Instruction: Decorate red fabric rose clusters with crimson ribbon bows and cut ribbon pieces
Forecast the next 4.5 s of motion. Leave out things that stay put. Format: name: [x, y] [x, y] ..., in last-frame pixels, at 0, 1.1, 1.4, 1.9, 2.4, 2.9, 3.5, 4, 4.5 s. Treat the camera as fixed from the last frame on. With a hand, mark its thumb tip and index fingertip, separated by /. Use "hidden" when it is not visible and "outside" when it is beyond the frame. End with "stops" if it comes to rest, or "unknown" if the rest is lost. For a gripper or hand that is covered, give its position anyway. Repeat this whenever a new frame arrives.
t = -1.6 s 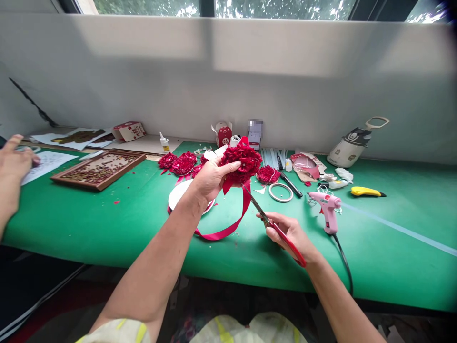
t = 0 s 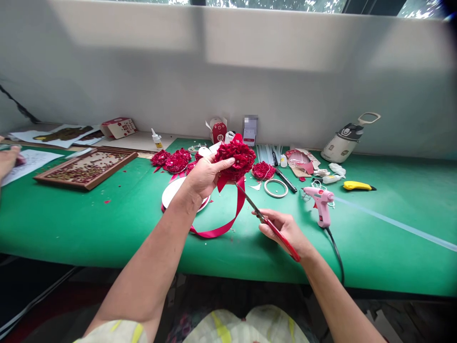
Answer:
red fabric rose cluster: [236, 159] [235, 160] [235, 160] [236, 160] [235, 160] [229, 146] [230, 140] [236, 145] [236, 148]
red and yellow handled scissors: [268, 222] [268, 222] [268, 222] [268, 221] [270, 222] [270, 224] [244, 214] [249, 214] [249, 215]
crimson ribbon from a white spool: [223, 230] [223, 230] [223, 229] [224, 228] [195, 215] stops
left hand: [238, 161]/[239, 151] [237, 162]/[239, 153] [238, 163]/[239, 154] [237, 163]/[240, 153] [238, 163]/[238, 154] [230, 145]/[230, 140] [233, 139]/[231, 131] [237, 146]/[232, 138] [240, 150]/[236, 144]
right hand: [259, 227]/[253, 217] [260, 227]/[256, 218] [260, 227]/[256, 219] [259, 226]/[255, 218] [262, 229]/[258, 223] [260, 224]/[258, 220] [238, 217]/[236, 211] [242, 214]/[238, 214] [243, 214]/[239, 213]

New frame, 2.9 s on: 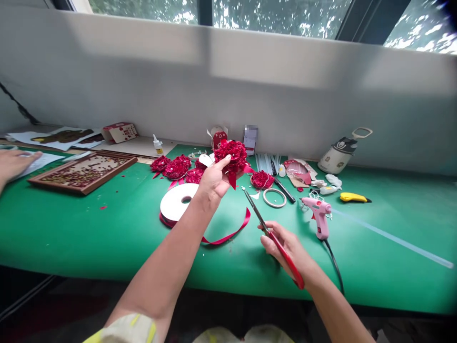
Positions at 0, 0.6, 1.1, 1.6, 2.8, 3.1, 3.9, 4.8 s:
red fabric rose cluster: [231, 156] [233, 151] [239, 156] [239, 159] [240, 163] [240, 163] [238, 161] [240, 175]
red and yellow handled scissors: [271, 236] [246, 227] [250, 227] [251, 228] [251, 227] [251, 227] hidden [279, 238]
left hand: [232, 156]/[233, 150] [236, 151]/[234, 143] [240, 157]/[235, 149] [242, 161]/[239, 155] [241, 165]/[235, 156] [241, 165]/[235, 156] [240, 163]/[234, 155] [242, 176]/[240, 171]
right hand: [261, 236]/[259, 231] [239, 227]/[237, 221] [243, 225]/[239, 224] stops

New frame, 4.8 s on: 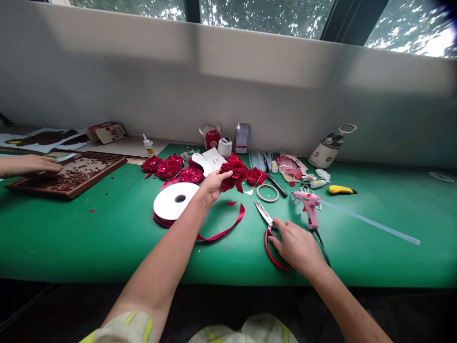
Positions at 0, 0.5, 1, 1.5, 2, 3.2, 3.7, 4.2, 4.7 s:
red fabric rose cluster: [233, 172] [244, 179] [246, 181] [247, 183] [248, 186] [166, 168] [170, 166] stops
crimson ribbon from a white spool: [221, 234] [221, 234] [221, 234] [221, 234] [221, 234] [221, 234] [221, 234] [237, 221] [246, 231]
left hand: [235, 173]/[233, 168] [242, 178]/[244, 175] [234, 170]/[243, 179] [233, 169]/[238, 176] [244, 184]/[246, 187] [157, 155]/[154, 161] [191, 157]/[192, 160] [239, 221]/[230, 210] [237, 232]/[235, 236]
right hand: [275, 235]/[276, 226] [261, 179]/[257, 184] [249, 171]/[248, 174] [252, 173]/[249, 175] [250, 177]/[248, 180] [248, 179]/[244, 189] [250, 179]/[247, 186] [257, 180]/[254, 183] [250, 205]/[248, 205]

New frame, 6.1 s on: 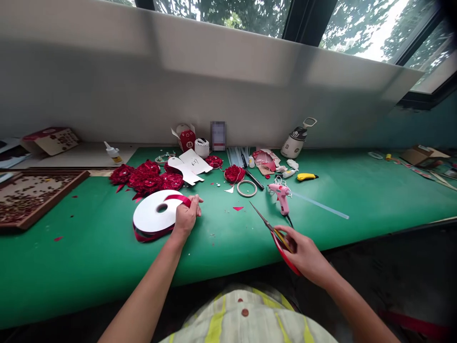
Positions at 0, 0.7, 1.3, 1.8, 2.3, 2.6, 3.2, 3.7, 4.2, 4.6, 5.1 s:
red and yellow handled scissors: [277, 235] [328, 210] stops
crimson ribbon from a white spool: [180, 199] [167, 203] [158, 205] [158, 205] [159, 207] [156, 210] [153, 210] [153, 214] [148, 213] [158, 215] [201, 206]
white triangular paper scrap: [230, 190] [230, 190] [230, 190] [230, 190] [230, 190] [209, 232] [202, 239] [193, 251] hidden hidden hidden
left hand: [199, 196]/[202, 202] [190, 197]/[191, 203] [181, 197]/[186, 203] [180, 196]/[187, 203] [178, 195]/[185, 203] [175, 196]/[183, 203] [176, 196]/[183, 203] [174, 196]/[182, 204] [171, 197]/[175, 209] [182, 201]/[183, 212] [208, 206]/[205, 213]
right hand: [283, 248]/[276, 231] [287, 232]/[281, 228] [223, 203]/[222, 201] [226, 195]/[226, 189] [236, 208]/[234, 203] [217, 245]/[212, 233] [203, 249]/[206, 235] [209, 249]/[213, 230] [192, 268]/[198, 241] [234, 248]/[233, 228] [238, 234]/[231, 223]

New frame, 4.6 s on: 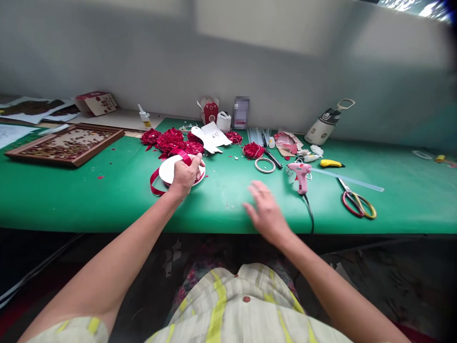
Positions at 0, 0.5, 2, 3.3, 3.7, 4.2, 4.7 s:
crimson ribbon from a white spool: [182, 156] [219, 161] [237, 171] [224, 168] hidden hidden hidden
left hand: [202, 154]/[202, 166] [226, 166]/[222, 173] [240, 174]/[238, 177] [206, 87]/[203, 87] [213, 101]/[211, 100] [214, 97]/[211, 97] [214, 96]/[211, 94]
right hand: [246, 207]/[247, 190] [252, 194]/[246, 184] [301, 173]/[306, 171] [221, 180]/[216, 174] unknown

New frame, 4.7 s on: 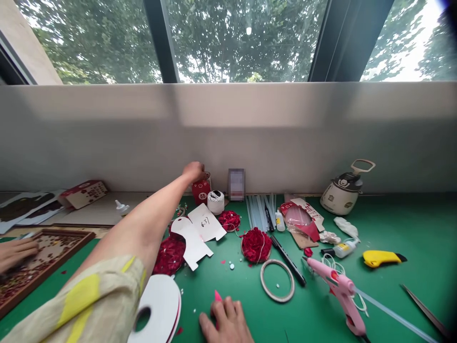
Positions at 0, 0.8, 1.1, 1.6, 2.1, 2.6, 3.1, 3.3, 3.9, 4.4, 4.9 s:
crimson ribbon from a white spool: hidden outside outside outside outside outside outside [244, 341] [238, 314] [242, 314] [215, 326]
round card, white with a red printed side: hidden [221, 227] [226, 264] [237, 299] [243, 292] [240, 309] outside stops
left hand: [207, 175]/[204, 174] [212, 227]/[208, 217] [220, 273]/[215, 259] [225, 318]/[233, 326] [223, 310]/[235, 297] [232, 305]/[238, 286] [242, 336]/[247, 335] outside [236, 325]/[236, 320] [244, 335]/[244, 319] outside/[181, 332]

